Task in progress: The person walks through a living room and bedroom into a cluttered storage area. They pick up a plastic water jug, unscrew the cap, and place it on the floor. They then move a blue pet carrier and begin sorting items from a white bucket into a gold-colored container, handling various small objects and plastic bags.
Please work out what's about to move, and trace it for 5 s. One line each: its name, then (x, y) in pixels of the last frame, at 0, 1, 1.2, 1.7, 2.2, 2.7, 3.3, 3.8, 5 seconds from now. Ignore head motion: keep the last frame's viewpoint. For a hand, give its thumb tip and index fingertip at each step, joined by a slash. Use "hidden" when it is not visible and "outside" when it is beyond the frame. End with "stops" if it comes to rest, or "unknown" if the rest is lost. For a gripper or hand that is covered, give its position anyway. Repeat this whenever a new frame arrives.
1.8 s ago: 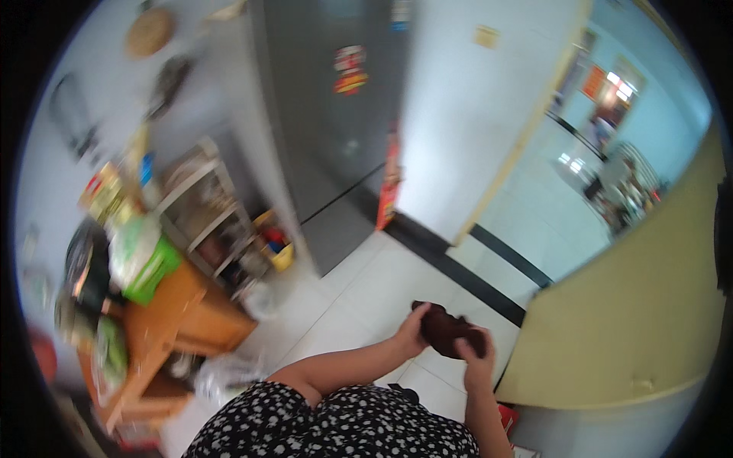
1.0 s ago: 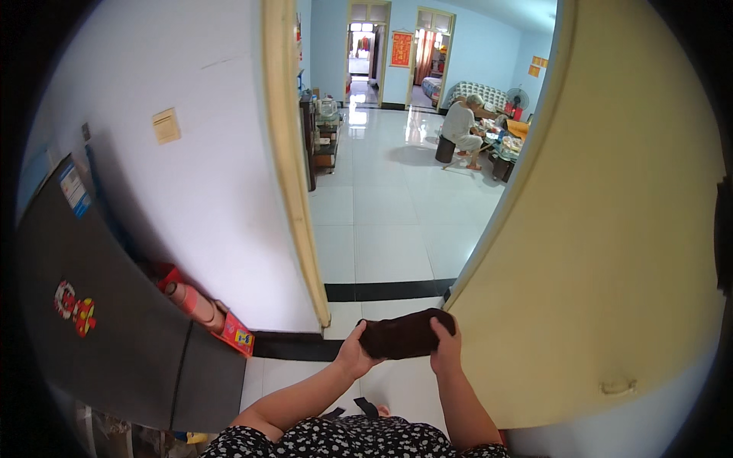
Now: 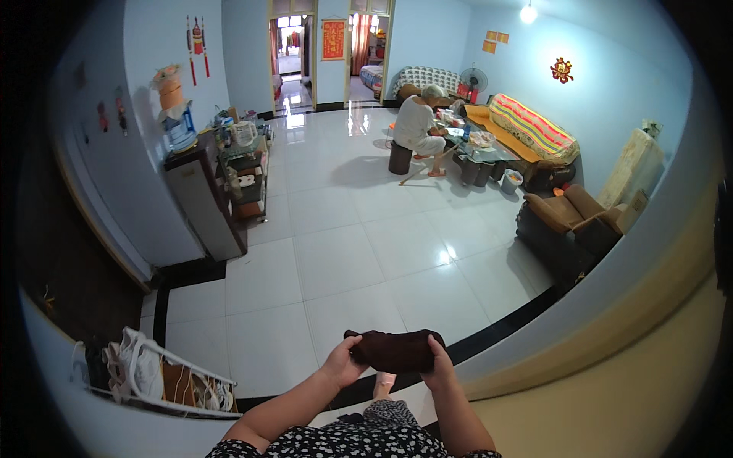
dark brown cloth: (393, 352) (328, 164) (332, 143) (319, 117) (308, 113) (299, 108) (292, 115) (284, 139) (277, 182)
left hand: (359, 337)/(372, 336) (326, 163)/(330, 166) (324, 148)/(333, 146) (313, 120)/(319, 118) (300, 110)/(303, 111) (290, 109)/(292, 114) (285, 116)/(284, 121) (275, 143)/(278, 145) (271, 196)/(269, 198)
right hand: (431, 337)/(418, 335) (321, 161)/(323, 155) (334, 125)/(330, 128) (320, 114)/(318, 110) (309, 110)/(303, 114) (300, 100)/(298, 104) (290, 109)/(286, 115) (282, 135)/(279, 139) (273, 180)/(271, 185)

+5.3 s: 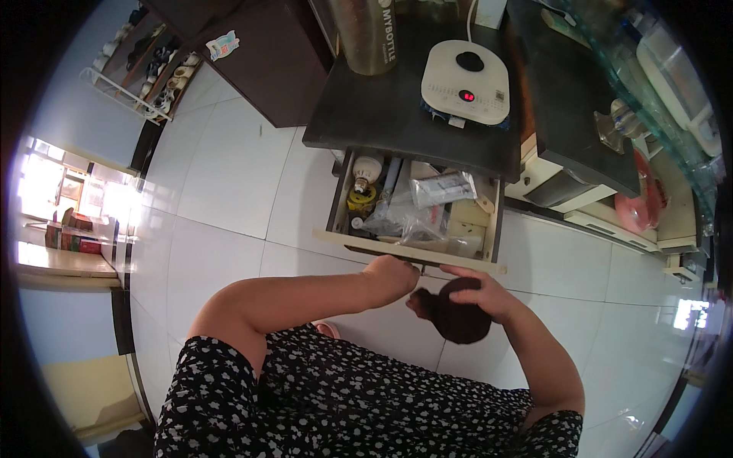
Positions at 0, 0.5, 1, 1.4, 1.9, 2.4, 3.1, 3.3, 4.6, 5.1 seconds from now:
dark brown cloth: (456, 310) (488, 317) (542, 304) (540, 300) (514, 299) (502, 307) (504, 306) (505, 305) (517, 293) (525, 281)
cream cabinet drawer: (415, 218) (411, 227) (414, 228) (414, 228) (414, 228) (414, 228) (414, 228) (414, 228) (414, 228) (423, 182)
clear plastic packets: (433, 199) (433, 199) (442, 201) (443, 198) (417, 195) (420, 190) (425, 180) (426, 181) (428, 191) hidden
left hand: (399, 285)/(402, 276) (403, 305)/(412, 293) (467, 234)/(489, 208) (442, 223)/(464, 205) (387, 191)/(402, 184) (411, 245)/(426, 234) (402, 191)/(413, 181) (402, 194)/(411, 181) (426, 270)/(465, 248) (426, 176)/(465, 168)
right hand: (453, 298)/(441, 270) (503, 311)/(484, 268) (557, 297)/(547, 260) (551, 288)/(545, 260) (517, 294)/(513, 261) (502, 306)/(496, 274) (504, 305)/(498, 276) (507, 302)/(502, 273) (519, 285)/(517, 265) (540, 263)/(535, 250)

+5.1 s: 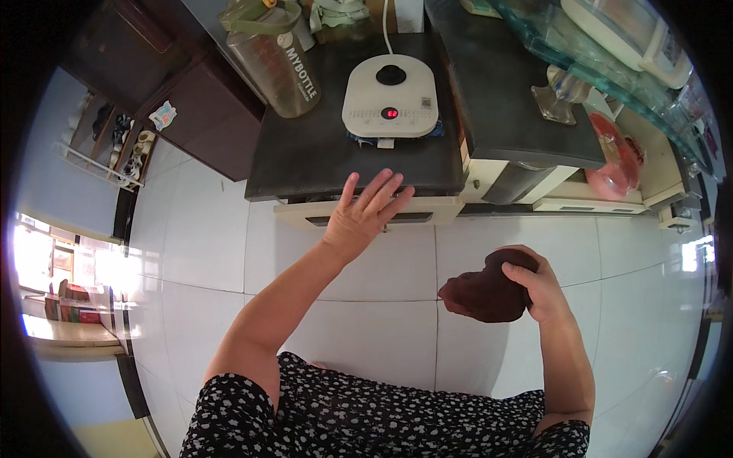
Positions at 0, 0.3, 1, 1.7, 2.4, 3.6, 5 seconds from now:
dark brown cloth: (493, 290) (488, 287) (515, 356) outside hidden hidden hidden
left hand: (373, 205)/(408, 188) (442, 249)/(451, 219) (519, 318)/(522, 330) outside unknown
right hand: (504, 268)/(498, 255) (511, 257)/(498, 247) (544, 339)/(529, 327) outside unknown

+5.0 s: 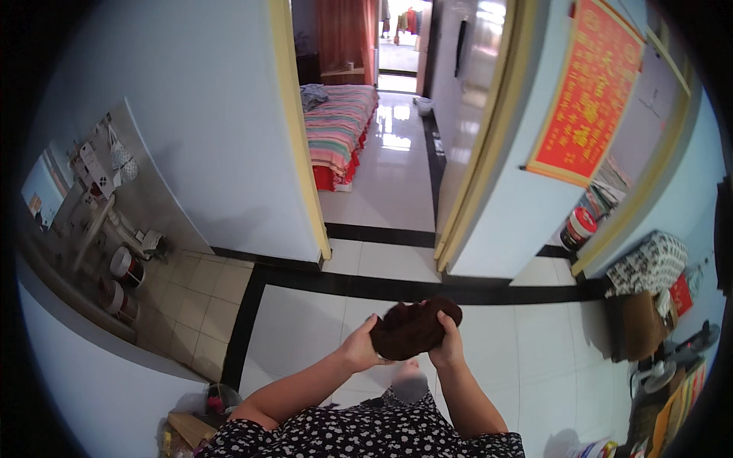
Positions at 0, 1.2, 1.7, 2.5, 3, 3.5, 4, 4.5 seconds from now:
dark brown cloth: (412, 327) (402, 119) (398, 88) (397, 70) (394, 61) (404, 60) (403, 54) (395, 49)
left hand: (377, 314)/(402, 318) (393, 113)/(397, 112) (383, 90)/(390, 90) (398, 73)/(400, 72) (392, 63)/(395, 63) (401, 55)/(402, 55) (400, 51)/(402, 51) (393, 50)/(396, 51)
right hand: (437, 315)/(427, 303) (415, 116)/(413, 118) (405, 82)/(404, 82) (393, 68)/(394, 65) (395, 57)/(394, 55) (405, 60)/(404, 62) (407, 53)/(401, 55) (394, 49)/(395, 48)

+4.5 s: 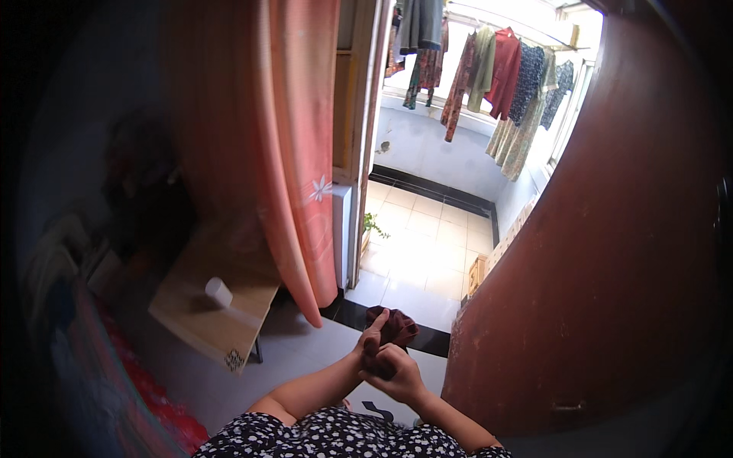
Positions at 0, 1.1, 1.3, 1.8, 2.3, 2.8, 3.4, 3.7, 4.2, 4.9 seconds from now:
dark brown cloth: (389, 338) (446, 190) (446, 176) (428, 152) (410, 137) (370, 122) (333, 121) (319, 111) (294, 113) (260, 116)
left hand: (382, 310)/(401, 319) (438, 186)/(449, 189) (438, 170)/(447, 174) (413, 152)/(418, 154) (397, 134)/(402, 135) (360, 124)/(362, 122) (329, 126)/(329, 124) (317, 118)/(315, 120) (288, 117)/(288, 118) (256, 114)/(255, 118)
right hand: (367, 371)/(378, 361) (447, 180)/(446, 180) (449, 166)/(449, 164) (432, 144)/(430, 141) (411, 132)/(410, 132) (363, 116)/(362, 115) (321, 115)/(318, 117) (311, 104)/(308, 105) (287, 109)/(284, 109) (259, 115)/(253, 118)

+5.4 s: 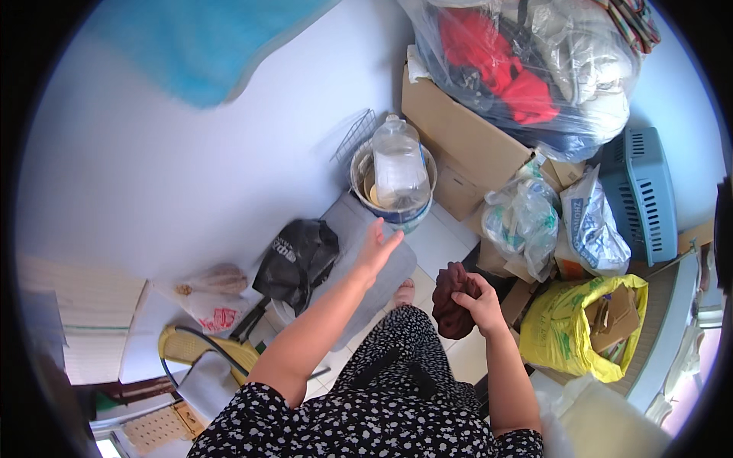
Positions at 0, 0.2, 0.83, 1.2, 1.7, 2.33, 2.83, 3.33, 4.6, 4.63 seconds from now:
dark brown cloth: (455, 301) (450, 254) (420, 220) (406, 253) (397, 272) (381, 266) (370, 247) (409, 256) (573, 327) (573, 329)
large clear plastic jug: (399, 164) (402, 162) (398, 169) (381, 201) (368, 216) (360, 218) (354, 232) (368, 253) (579, 238) (581, 239)
left hand: (402, 233)/(381, 222) (406, 186)/(377, 176) (390, 180)/(364, 185) (363, 223)/(361, 221) (356, 253)/(344, 239) (347, 209)/(330, 185) (355, 200)/(356, 189) (347, 228)/(345, 217) (556, 207)/(568, 185) (560, 208)/(572, 187)
right hand: (454, 294)/(457, 276) (449, 247)/(451, 228) (421, 214)/(425, 192) (409, 260)/(410, 220) (395, 268)/(400, 232) (383, 268)/(386, 229) (365, 249)/(365, 217) (406, 253)/(410, 230) (583, 325)/(591, 319) (583, 328)/(591, 321)

